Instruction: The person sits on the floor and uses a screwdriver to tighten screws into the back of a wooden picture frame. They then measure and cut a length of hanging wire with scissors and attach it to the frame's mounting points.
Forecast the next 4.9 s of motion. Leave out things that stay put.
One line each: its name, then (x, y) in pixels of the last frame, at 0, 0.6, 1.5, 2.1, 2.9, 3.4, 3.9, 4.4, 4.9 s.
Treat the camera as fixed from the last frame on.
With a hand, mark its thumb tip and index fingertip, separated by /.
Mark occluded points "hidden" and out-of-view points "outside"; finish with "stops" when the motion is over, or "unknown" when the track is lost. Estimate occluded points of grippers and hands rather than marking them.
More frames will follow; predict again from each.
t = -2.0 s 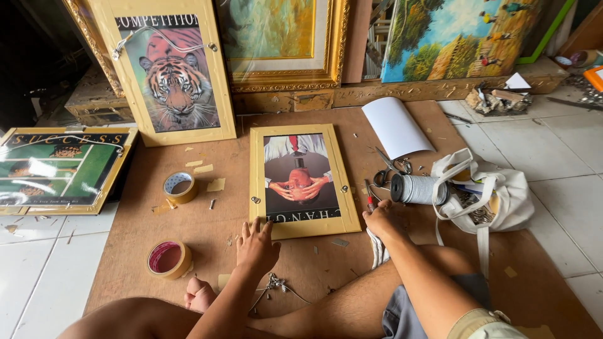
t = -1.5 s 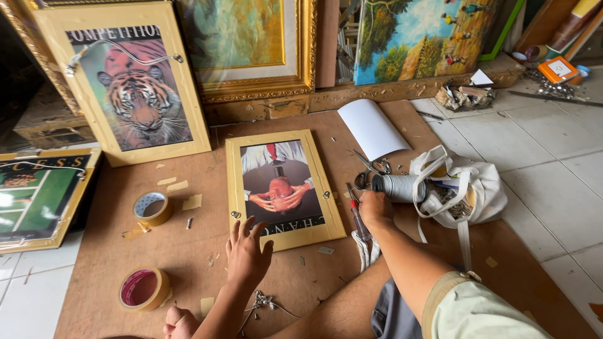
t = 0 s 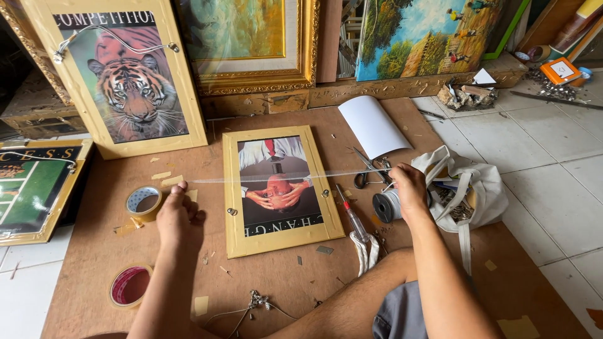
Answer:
length of white cord: (287, 178) (272, 190) (283, 192) (264, 211) (197, 205) (187, 203) (186, 208) (191, 205) (191, 205)
black-handled scissors: (370, 169) (370, 169) (370, 169) (370, 169) (366, 165) (342, 171) (276, 248) (281, 215) (281, 213)
left hand: (179, 185)/(185, 184) (182, 212)/(172, 228) (224, 176)/(223, 186) (199, 199)/(154, 197) (282, 202)/(283, 205) (257, 202)/(255, 206) (254, 197)/(254, 201) (269, 206)/(264, 210) (264, 206)/(261, 208)
right hand: (391, 173)/(391, 178) (356, 179)/(361, 179) (344, 188)/(357, 203) (333, 202)/(340, 216) (359, 177)/(386, 175) (336, 189)/(339, 189) (282, 242)/(271, 284) (283, 212)/(279, 245) (281, 213)/(285, 241)

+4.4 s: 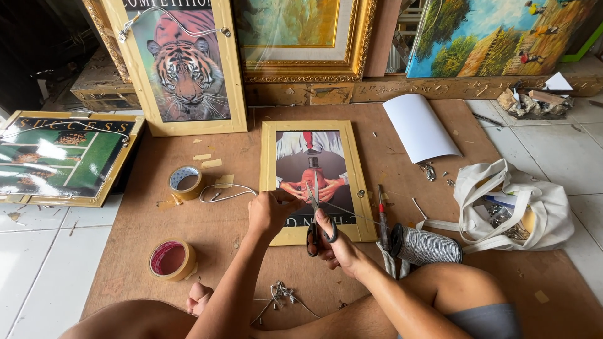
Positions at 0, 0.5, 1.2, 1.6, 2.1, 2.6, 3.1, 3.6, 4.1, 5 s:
length of white cord: (229, 191) (229, 190) (235, 197) (238, 199) (238, 199) (240, 194) stops
black-handled scissors: (317, 212) (317, 210) (356, 196) (357, 197) (359, 197) (360, 195) (352, 195) (350, 197) (348, 196) (310, 220)
left hand: (304, 201)/(298, 204) (299, 200)/(295, 202) (300, 190)/(297, 194) (325, 224)/(318, 214) (317, 202)/(314, 207) (316, 220)/(314, 217) (314, 225)/(313, 220) (316, 216)/(315, 213) (316, 216)/(316, 214) (302, 198)/(302, 198)
right hand: (320, 210)/(311, 243) (316, 211)/(317, 239) (324, 208)/(333, 207) (324, 212)/(335, 204) (328, 209)/(337, 208) (331, 206)/(340, 203) (323, 212)/(334, 207) (323, 213)/(333, 207) (321, 213)/(330, 209) (301, 229)/(311, 247)

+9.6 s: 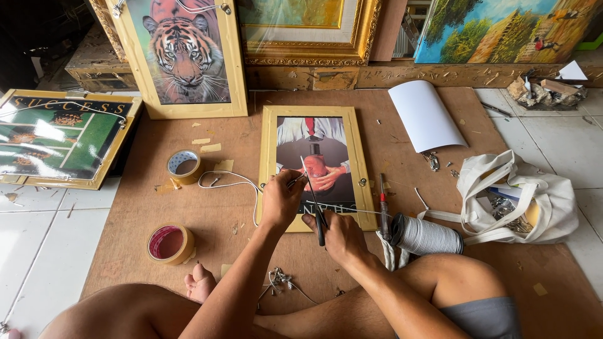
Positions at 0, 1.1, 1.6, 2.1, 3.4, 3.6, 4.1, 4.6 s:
length of white cord: (243, 180) (244, 180) (246, 183) (249, 183) (276, 241) (274, 242) (291, 244) (294, 247)
black-handled scissors: (315, 202) (333, 185) (409, 174) stops
wooden frame with poster of man in red tie: (314, 166) (314, 166) (314, 166) (314, 166) (323, 173) (322, 173) (329, 174) (329, 174)
left hand: (306, 181)/(305, 181) (302, 178)/(303, 183) (312, 182)/(308, 174) (325, 187)/(324, 187) (271, 218)/(268, 213) (275, 215)/(277, 201) (292, 215)/(293, 207) (294, 214)/(297, 208)
right hand: (306, 207)/(320, 225) (319, 211)/(332, 220) (415, 184)/(416, 186) (326, 182)/(324, 179) (303, 192)/(300, 194) (294, 198)/(292, 200) (310, 197)/(308, 199) (309, 203)/(307, 205)

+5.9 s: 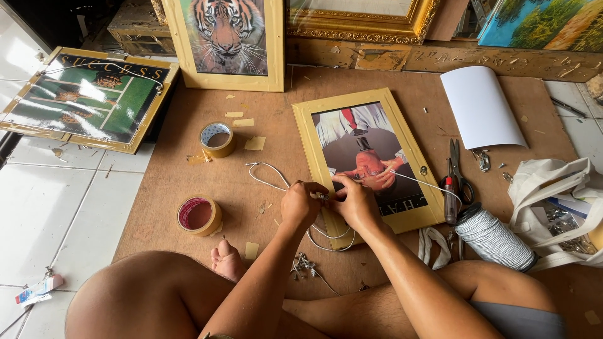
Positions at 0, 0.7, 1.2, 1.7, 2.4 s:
length of white cord: (317, 229) (337, 195) (350, 163) (351, 170) (384, 155)
wooden frame with poster of man in red tie: (367, 165) (362, 167) (361, 163) (333, 155) (333, 156)
left hand: (321, 200)/(326, 192) (304, 150)/(305, 149) (313, 155)/(317, 154) (338, 157)/(339, 156) (338, 172)/(330, 153)
right hand: (330, 202)/(331, 181) (375, 171)/(377, 169) (394, 162)/(394, 153) (382, 173)/(381, 146) (490, 140)/(499, 129)

